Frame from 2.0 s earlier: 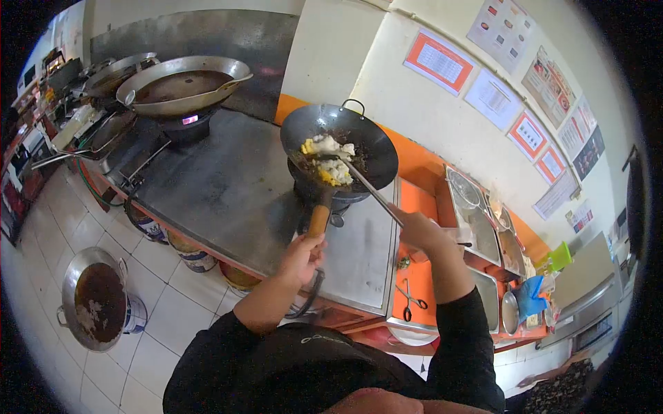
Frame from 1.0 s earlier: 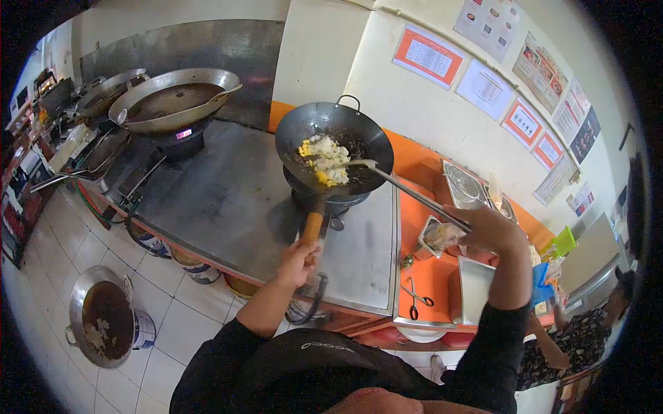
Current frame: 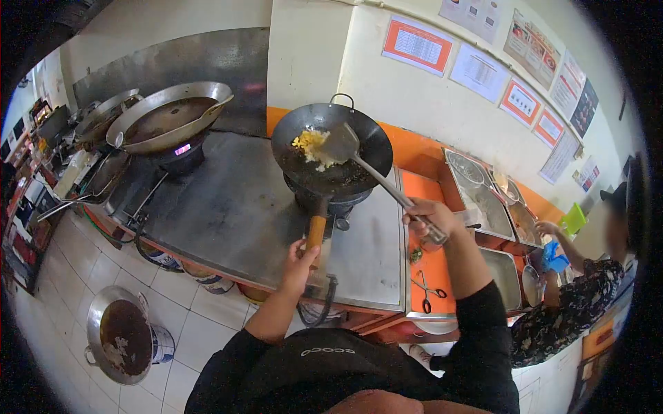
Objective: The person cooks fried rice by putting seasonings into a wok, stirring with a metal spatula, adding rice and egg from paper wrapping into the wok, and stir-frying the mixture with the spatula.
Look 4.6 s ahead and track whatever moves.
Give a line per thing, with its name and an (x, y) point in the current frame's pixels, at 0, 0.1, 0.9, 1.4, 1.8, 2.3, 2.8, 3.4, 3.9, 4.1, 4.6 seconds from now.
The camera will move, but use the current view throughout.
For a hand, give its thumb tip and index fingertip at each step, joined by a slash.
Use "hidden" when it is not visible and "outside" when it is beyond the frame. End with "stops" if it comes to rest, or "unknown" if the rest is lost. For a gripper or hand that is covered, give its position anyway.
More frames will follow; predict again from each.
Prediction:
long metal spatula: (379, 179) (383, 186) (364, 179) (350, 168) (356, 178) (363, 190) (371, 173) (411, 153) (379, 163) (371, 146) (374, 173)
right hand: (408, 210)/(402, 203) (416, 208)/(413, 207) (393, 186)/(391, 193) (360, 205)/(360, 183) (380, 210)/(371, 203) (398, 205)/(396, 198) (394, 183)/(414, 192) (431, 144)/(450, 135) (406, 160)/(432, 163) (405, 147)/(427, 154) (405, 186)/(397, 176)

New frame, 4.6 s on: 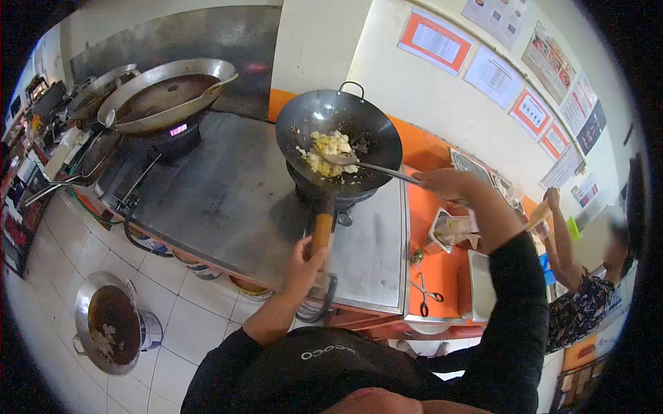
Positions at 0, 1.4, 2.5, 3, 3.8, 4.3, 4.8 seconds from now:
long metal spatula: (388, 172) (398, 138) (376, 198) (378, 180) (417, 197) (396, 192) (389, 204)
left hand: (325, 250)/(314, 240) (326, 251)/(316, 240) (324, 251)/(310, 243) (246, 314)/(239, 309) (240, 350)/(235, 351) (239, 355)/(234, 356) (237, 354)/(233, 356)
right hand: (421, 190)/(412, 177) (433, 135)/(451, 138) (395, 216)/(397, 221) (409, 227)/(401, 197) (440, 233)/(423, 200) (409, 225)/(400, 196) (403, 240)/(396, 210)

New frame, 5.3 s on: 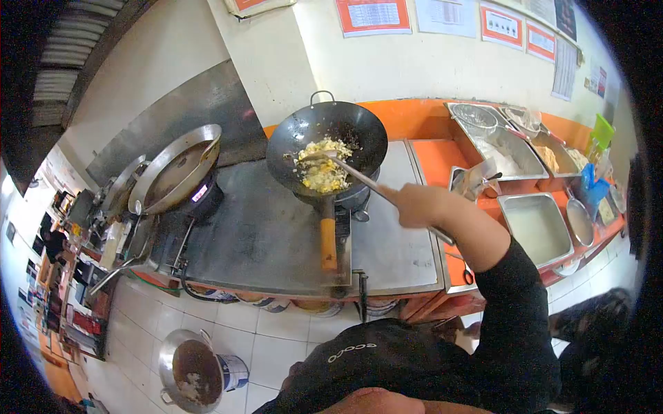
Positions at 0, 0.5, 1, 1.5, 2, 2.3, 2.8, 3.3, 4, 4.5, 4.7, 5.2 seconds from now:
long metal spatula: (371, 184) (363, 197) (353, 189) (347, 181) (348, 179) (354, 178) (357, 188) (368, 184) (356, 198) (365, 192) (354, 176) (329, 170)
left hand: (305, 366)/(303, 368) (306, 370)/(304, 373) (308, 369)/(305, 370) (306, 368)/(302, 371) (306, 375)/(302, 376) (307, 374)/(303, 377) (312, 379)/(306, 381) (312, 378)/(307, 381) (310, 376)/(306, 379) (308, 384)/(303, 388) (300, 362)/(299, 363) (299, 374)/(296, 377)
right hand: (406, 216)/(380, 187) (411, 222)/(384, 195) (401, 221)/(371, 193) (381, 205)/(362, 178) (386, 210)/(365, 182) (390, 210)/(371, 180) (396, 215)/(374, 188) (414, 218)/(389, 191) (398, 219)/(373, 192) (411, 210)/(383, 186) (392, 204)/(371, 176) (341, 202)/(335, 182)

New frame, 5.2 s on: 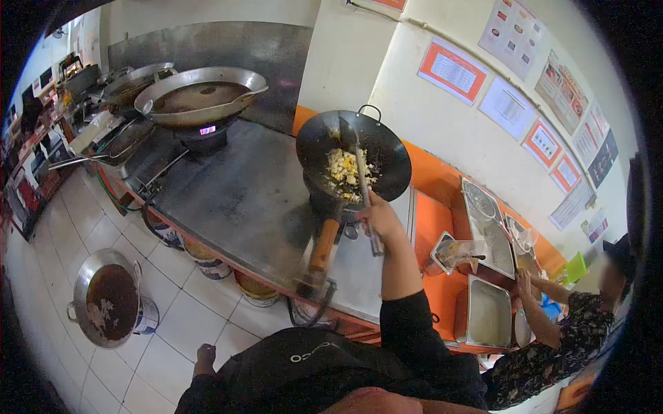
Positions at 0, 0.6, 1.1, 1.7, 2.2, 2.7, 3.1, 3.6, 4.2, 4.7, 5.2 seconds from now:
long metal spatula: (364, 181) (414, 211) (407, 193) (421, 192) (409, 175) (375, 184) (371, 178) (380, 207) (417, 191) (415, 169) (415, 153)
left hand: (217, 351)/(213, 353) (225, 362)/(221, 362) (227, 343)/(222, 342) (222, 361)/(218, 364) (223, 359)/(220, 362) (223, 355)/(218, 356) (223, 361)/(220, 362) (223, 354)/(220, 354) unknown
right hand: (360, 214)/(361, 194) (445, 255)/(431, 220) (423, 227)/(416, 203) (442, 184)/(440, 191) (429, 196)/(427, 194) (397, 192)/(396, 194) (369, 203)/(371, 192) (393, 224)/(390, 220) (442, 190)/(448, 198) (439, 165)/(441, 159) (436, 151)/(442, 151)

